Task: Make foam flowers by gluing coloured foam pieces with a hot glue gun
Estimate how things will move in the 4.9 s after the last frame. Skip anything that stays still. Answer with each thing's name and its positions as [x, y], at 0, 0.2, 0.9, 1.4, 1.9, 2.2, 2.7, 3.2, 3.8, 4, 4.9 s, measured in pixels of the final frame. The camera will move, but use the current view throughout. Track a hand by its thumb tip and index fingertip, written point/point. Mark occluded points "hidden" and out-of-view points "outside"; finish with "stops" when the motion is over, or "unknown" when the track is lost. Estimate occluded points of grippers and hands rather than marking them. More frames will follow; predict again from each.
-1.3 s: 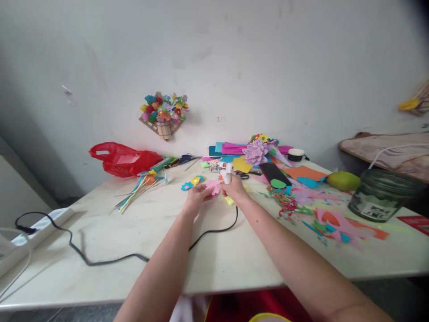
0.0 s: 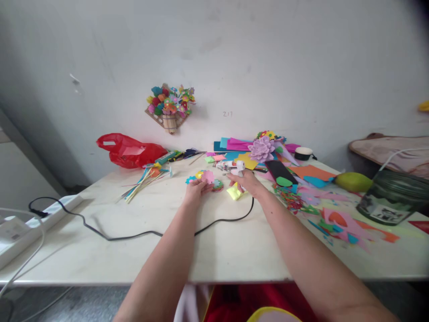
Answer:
right hand: [228, 176]/[230, 180] [226, 180]/[228, 186] stops

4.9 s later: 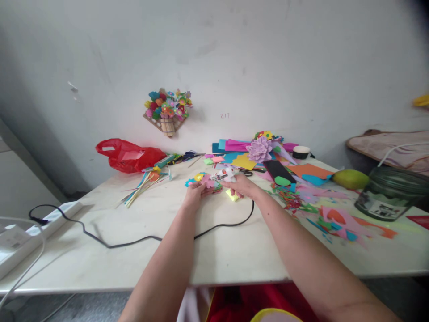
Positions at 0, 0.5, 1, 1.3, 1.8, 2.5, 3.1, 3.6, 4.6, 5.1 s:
white hot glue gun: [227, 173] [228, 171] [224, 173] [211, 179] [210, 178] [204, 182] stops
pink foam flower: [207, 182] [206, 180] [185, 170] [182, 167] [178, 171] [179, 171] [182, 172] [177, 174] [166, 171] [173, 175]
yellow and blue foam flower: [199, 177] [199, 177] [199, 177] [199, 177] [199, 177] [199, 177] [199, 177] [197, 178] [181, 182] [179, 182]
left hand: [208, 183]/[207, 185] [205, 181]/[204, 183] [185, 174]/[184, 176] [183, 171]/[181, 173] [179, 176]/[177, 178] [180, 175]/[178, 177] [182, 174]/[182, 177] [178, 176]/[178, 177] [166, 175]/[165, 175] [174, 179]/[172, 179]
right hand: [222, 183]/[229, 188] [224, 180]/[230, 186] [226, 181]/[221, 172] [219, 186]/[213, 177] [216, 181]/[214, 179] [209, 185]/[207, 184] [203, 169]/[206, 168] [196, 180]/[203, 174] [183, 185]/[185, 175] [189, 178]/[188, 175]

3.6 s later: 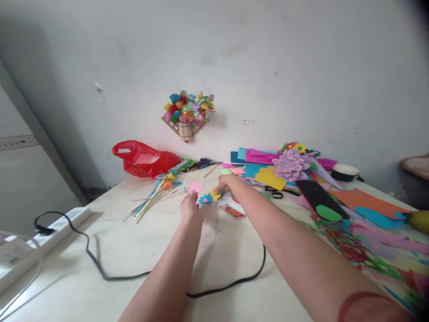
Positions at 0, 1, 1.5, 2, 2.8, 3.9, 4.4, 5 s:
white hot glue gun: [231, 205] [231, 205] [231, 205] [231, 205] [236, 198] hidden hidden [263, 239]
pink foam flower: [194, 188] [183, 185] [189, 189] [195, 187] [226, 190] [219, 185] [224, 186] [230, 193]
yellow and blue foam flower: [215, 194] [198, 197] [196, 197] stops
left hand: [195, 191]/[194, 192] [182, 190]/[181, 189] [190, 193]/[188, 194] [196, 191]/[195, 190] [224, 193]/[226, 191] [219, 187]/[218, 188] [225, 191]/[222, 191] [230, 194]/[228, 196]
right hand: [215, 196]/[222, 188] [200, 201]/[202, 188] [206, 192]/[204, 187] [227, 183]/[229, 182] [234, 207]/[241, 202] [234, 212]/[237, 206] [240, 222]/[238, 211] [271, 194]/[270, 191]

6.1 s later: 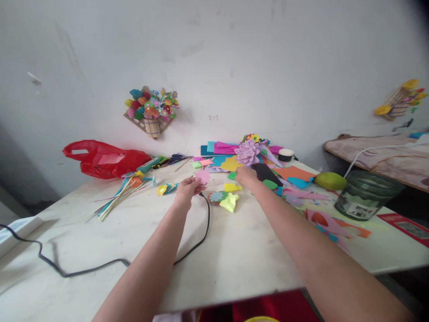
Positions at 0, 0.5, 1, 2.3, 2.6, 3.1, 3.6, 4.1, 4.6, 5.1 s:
pink foam flower: [202, 178] [211, 186] stops
tiny yellow foam circle: hidden hidden [227, 190] [218, 184] [216, 184] [217, 182] [220, 182] hidden hidden hidden
left hand: [202, 178]/[201, 181] [212, 185]/[208, 188] [210, 185]/[207, 189] [214, 189]/[212, 191] [212, 189]/[211, 191] [210, 188]/[210, 191] stops
right hand: [238, 178]/[237, 176] [228, 195]/[235, 195] [230, 201]/[228, 197] [217, 188]/[216, 184] [217, 186]/[215, 184] [216, 186]/[215, 181] [220, 177]/[222, 185] [219, 179]/[219, 185] [217, 182]/[220, 185] [215, 182]/[215, 183]

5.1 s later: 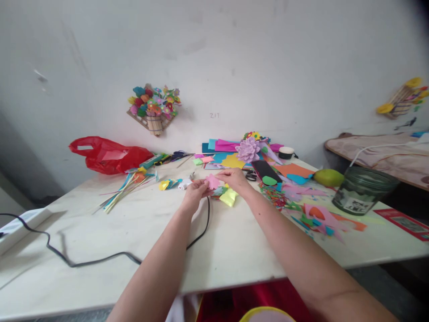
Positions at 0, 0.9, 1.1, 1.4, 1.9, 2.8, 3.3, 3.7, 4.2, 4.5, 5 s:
tiny yellow foam circle: hidden [217, 176] [216, 177] [213, 179] stops

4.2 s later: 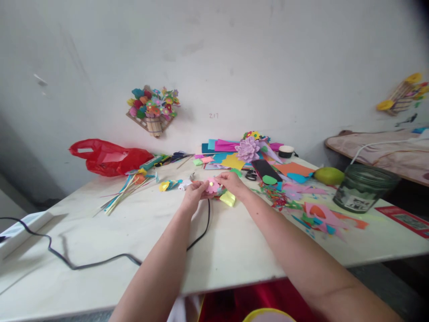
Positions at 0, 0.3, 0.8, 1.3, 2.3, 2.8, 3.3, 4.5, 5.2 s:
right hand: [215, 179]/[216, 183] [212, 181]/[211, 176] [211, 183]/[208, 179] [212, 181]/[208, 178] [212, 182]/[210, 180] [211, 184]/[209, 181] [211, 185]/[210, 184] [215, 175]/[212, 179] [212, 180]/[213, 186]

